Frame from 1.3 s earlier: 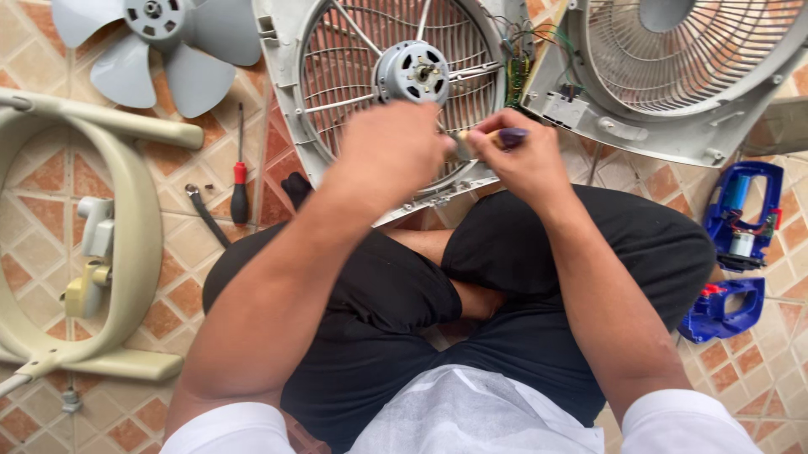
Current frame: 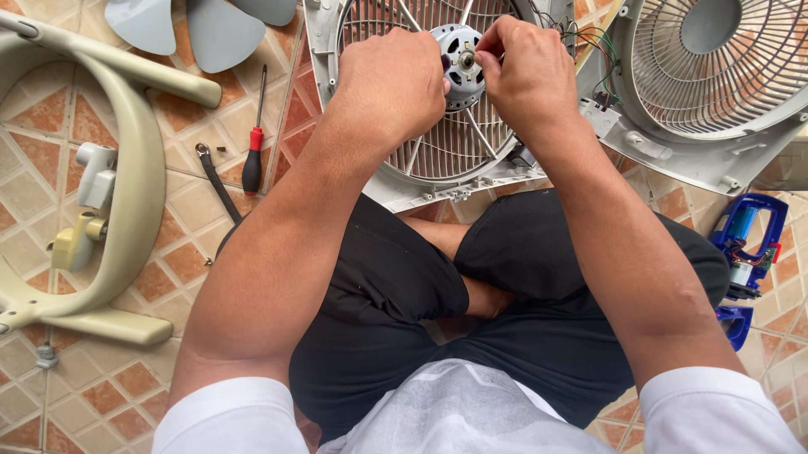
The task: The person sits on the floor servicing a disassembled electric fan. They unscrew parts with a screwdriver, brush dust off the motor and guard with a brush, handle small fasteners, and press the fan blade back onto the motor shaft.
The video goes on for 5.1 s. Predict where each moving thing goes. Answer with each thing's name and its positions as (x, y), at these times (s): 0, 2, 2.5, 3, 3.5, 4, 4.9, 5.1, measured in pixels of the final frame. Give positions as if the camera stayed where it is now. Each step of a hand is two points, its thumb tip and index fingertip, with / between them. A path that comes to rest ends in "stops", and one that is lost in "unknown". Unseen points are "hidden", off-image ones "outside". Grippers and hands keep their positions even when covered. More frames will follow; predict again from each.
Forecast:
small paintbrush with purple-tipped handle: (444, 62) (428, 26) (447, 71) (463, 110) (476, 143) (520, 130) (489, 136) (454, 111)
left hand: (442, 85)/(416, 77) (433, 37)/(412, 32) unknown
right hand: (478, 54)/(487, 50) (471, 51)/(492, 37) (476, 45)/(490, 41) (471, 34)/(489, 59) (452, 179)/(463, 156) (496, 132)/(509, 123) (448, 144)/(462, 131) (427, 114)/(439, 99)

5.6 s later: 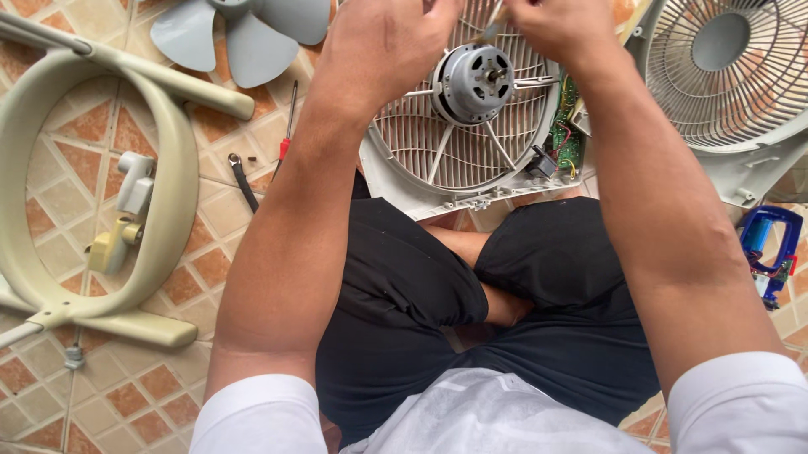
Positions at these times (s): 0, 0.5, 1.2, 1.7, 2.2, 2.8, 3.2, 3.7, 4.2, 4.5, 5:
small paintbrush with purple-tipped handle: (508, 131) (530, 137) (417, 161) (123, 269) (260, 276) (282, 313) (282, 313) (282, 313) hidden hidden hidden
red and black screwdriver: (285, 144) (285, 144) (285, 144) (285, 144) (285, 144) (285, 144) (285, 144) (251, 170) (386, 73) (604, 119) (697, 125)

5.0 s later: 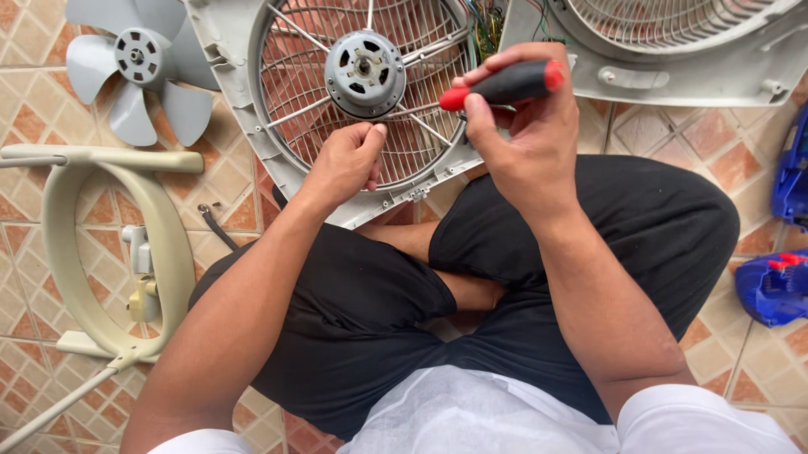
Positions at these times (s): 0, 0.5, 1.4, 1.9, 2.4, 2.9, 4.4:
red and black screwdriver: (462, 97) (440, 106) (442, 99) (466, 80) (468, 77) (465, 77) (473, 68)
small metal screw: hidden hidden (388, 144) (390, 131) (390, 131) (388, 127) hidden
left hand: (381, 129)/(376, 158) (380, 137)/(357, 147) (390, 149)/(393, 143) (385, 133)/(399, 123) (386, 133)/(400, 120) (385, 129)/(395, 114) (395, 81)/(409, 79)
right hand: (467, 99)/(496, 70) (446, 100)/(464, 68) (448, 83)/(467, 54) (482, 54)/(498, 28) (485, 52)/(501, 22) (484, 53)/(498, 28) (482, 52)/(503, 49)

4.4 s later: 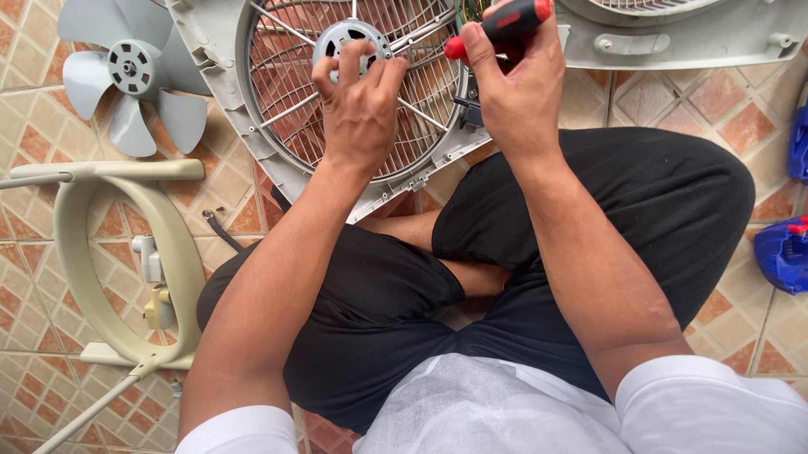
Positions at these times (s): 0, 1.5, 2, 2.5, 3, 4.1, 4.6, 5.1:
red and black screwdriver: (460, 47) (439, 55) (423, 55) (409, 51) (400, 58) (404, 64) (401, 64) (407, 77)
left hand: (385, 70)/(398, 66) (368, 76)/(376, 74) (366, 75)/(373, 71) (373, 65)/(384, 28) (425, 65)/(413, 17) (403, 71)/(429, 16) (411, 70)/(419, 22) (406, 66)/(427, 25)
right hand: (469, 30)/(491, 25) (425, 55)/(449, 39) (402, 69)/(418, 42) (387, 76)/(402, 50) (384, 75)/(397, 53) (391, 73)/(395, 48) (387, 75)/(400, 54) (390, 81)/(394, 60)

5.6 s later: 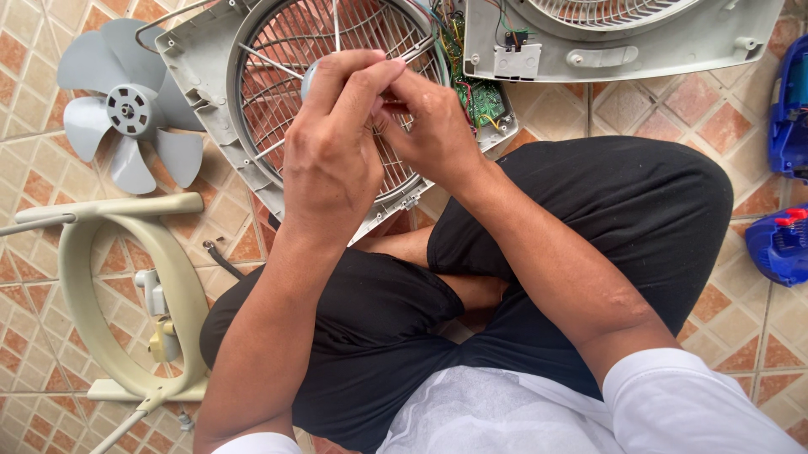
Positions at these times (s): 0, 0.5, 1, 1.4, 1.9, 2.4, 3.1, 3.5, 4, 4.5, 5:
red and black screwdriver: (377, 101) (380, 89) (367, 91) (379, 90) (375, 92) (374, 84) (356, 84) (367, 79) (379, 90) (363, 76) (362, 85)
left hand: (374, 99)/(394, 56) (380, 100)/(393, 56) (390, 100)/(380, 52) (388, 96)/(389, 50) (387, 90)/(389, 59) (378, 89)/(395, 48) (384, 88)/(372, 49) (380, 87)/(378, 47) (384, 85)/(392, 51) (378, 84)/(384, 43) (380, 88)/(384, 63)

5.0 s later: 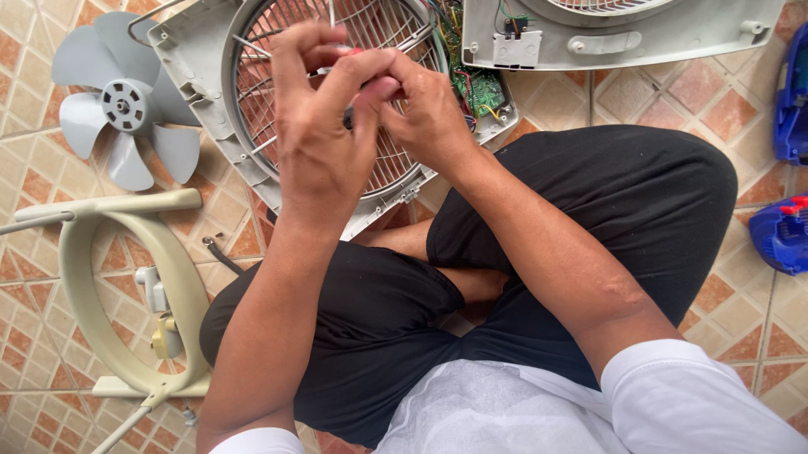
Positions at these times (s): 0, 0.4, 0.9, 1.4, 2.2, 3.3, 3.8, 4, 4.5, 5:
red and black screwdriver: (359, 76) (367, 67) (353, 73) (352, 71) (351, 71) (175, 226) (184, 285) (178, 317) (210, 321) (183, 311)
small metal screw: hidden hidden hidden hidden hidden (119, 424) (200, 363) (219, 349) (252, 324) hidden
left hand: (376, 77)/(379, 52) (370, 75)/(374, 39) (365, 70)/(366, 56) (362, 66)/(366, 55) (364, 66)/(369, 59) (168, 246)/(105, 226) (177, 335)/(143, 324) (225, 326)/(211, 316) (271, 314)/(263, 321) (258, 308)/(250, 314)
right hand: (366, 95)/(363, 66) (362, 91)/(367, 69) (361, 99)/(357, 74) (357, 97)/(359, 79) (355, 97)/(357, 76) (213, 232)/(201, 215) (199, 296)/(176, 288) (186, 324)/(179, 316) (212, 325)/(212, 318) (182, 319)/(185, 309)

